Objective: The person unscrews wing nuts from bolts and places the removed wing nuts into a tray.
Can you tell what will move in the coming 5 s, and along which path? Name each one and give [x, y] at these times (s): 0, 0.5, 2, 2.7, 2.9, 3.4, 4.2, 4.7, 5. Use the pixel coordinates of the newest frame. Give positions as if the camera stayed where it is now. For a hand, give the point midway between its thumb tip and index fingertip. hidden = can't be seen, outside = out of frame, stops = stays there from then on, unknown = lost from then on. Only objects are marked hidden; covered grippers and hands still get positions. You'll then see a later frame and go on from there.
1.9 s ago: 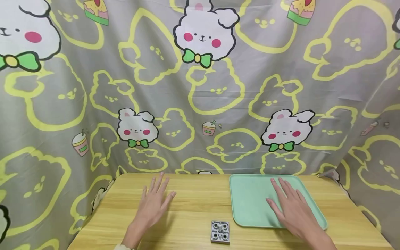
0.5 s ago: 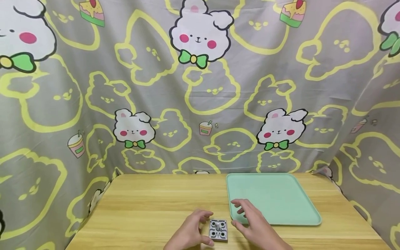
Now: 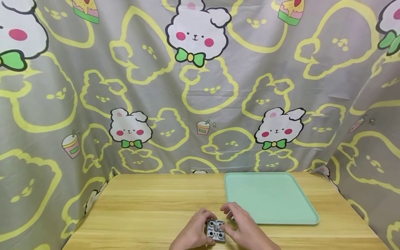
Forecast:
grey square metal plate with bolt: [216, 231] [214, 224] [220, 201] [217, 201] [217, 201] [221, 202] stops
small silver wing nut: [217, 227] [219, 222] [225, 200] [221, 199] [222, 199] [226, 203] [221, 201] [222, 200] [226, 204]
left hand: [216, 235] [217, 224] [222, 199] [218, 197] [218, 199] [225, 205] [218, 200] [219, 201] [223, 205]
right hand: [219, 221] [219, 220] [224, 202] [222, 204] [225, 197] [224, 202] [221, 211] [224, 198] [224, 200]

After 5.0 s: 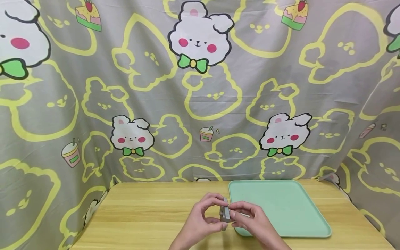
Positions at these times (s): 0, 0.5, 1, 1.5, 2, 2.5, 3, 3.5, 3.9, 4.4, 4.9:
right hand: [230, 210] [230, 214] [227, 220] [228, 223] [230, 207] [229, 213] [228, 218] [228, 224] [227, 216] [230, 211] [230, 215]

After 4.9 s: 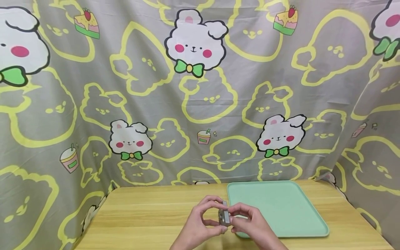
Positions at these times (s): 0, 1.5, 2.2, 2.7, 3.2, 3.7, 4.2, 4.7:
left hand: [228, 219] [223, 215] [229, 219] [225, 214] [222, 212] [224, 216] [228, 221] [225, 216]

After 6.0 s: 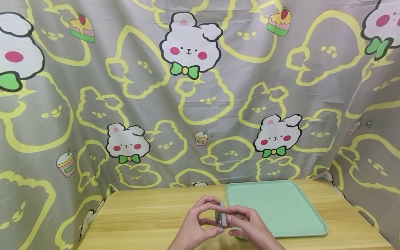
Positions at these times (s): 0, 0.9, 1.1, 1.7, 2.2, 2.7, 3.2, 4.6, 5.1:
small silver wing nut: [227, 219] [226, 218] [223, 217] [220, 214] [227, 218] stops
left hand: [225, 221] [223, 218] [220, 216] [218, 214] [224, 222] [225, 222] [221, 216] [226, 222] [223, 218]
right hand: [226, 213] [223, 220] [222, 225] [222, 219] [226, 215] [224, 219] [223, 225] [226, 219] [223, 222]

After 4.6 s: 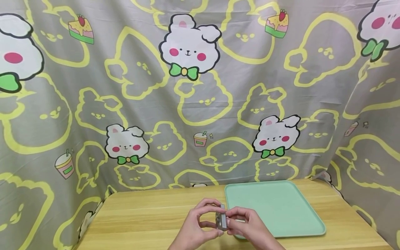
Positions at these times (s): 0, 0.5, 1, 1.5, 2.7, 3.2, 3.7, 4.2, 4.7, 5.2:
grey square metal plate with bolt: [222, 220] [219, 219] [218, 217] [215, 214] [220, 219] [218, 218] [216, 216] [220, 219] [222, 222] [219, 217]
small silver wing nut: [227, 220] [224, 219] [222, 217] [221, 214] [226, 219] [223, 218] [221, 217] [226, 218] [228, 221] [224, 218]
left hand: [226, 222] [222, 219] [220, 216] [217, 214] [223, 221] [220, 218] [219, 216] [223, 221] [226, 224] [221, 216]
right hand: [225, 220] [223, 223] [222, 228] [224, 216] [224, 221] [222, 227] [221, 226] [225, 213] [225, 220] [222, 223]

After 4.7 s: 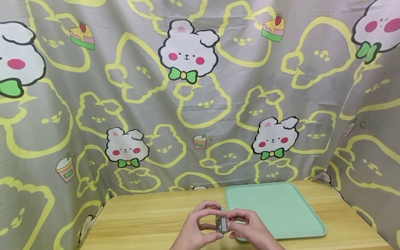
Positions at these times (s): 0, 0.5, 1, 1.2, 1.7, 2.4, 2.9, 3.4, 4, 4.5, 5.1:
grey square metal plate with bolt: [222, 223] [219, 219] [217, 219] [215, 216] [220, 219] [220, 220] [217, 217] [217, 216] [221, 221] [219, 219] [217, 218]
small silver wing nut: [228, 223] [224, 220] [222, 218] [222, 216] [225, 219] [226, 220] [222, 218] [223, 217] [228, 221] [225, 219] [222, 218]
left hand: [225, 225] [220, 218] [218, 216] [217, 215] [223, 221] [223, 222] [219, 217] [219, 217] [226, 223] [222, 221] [218, 217]

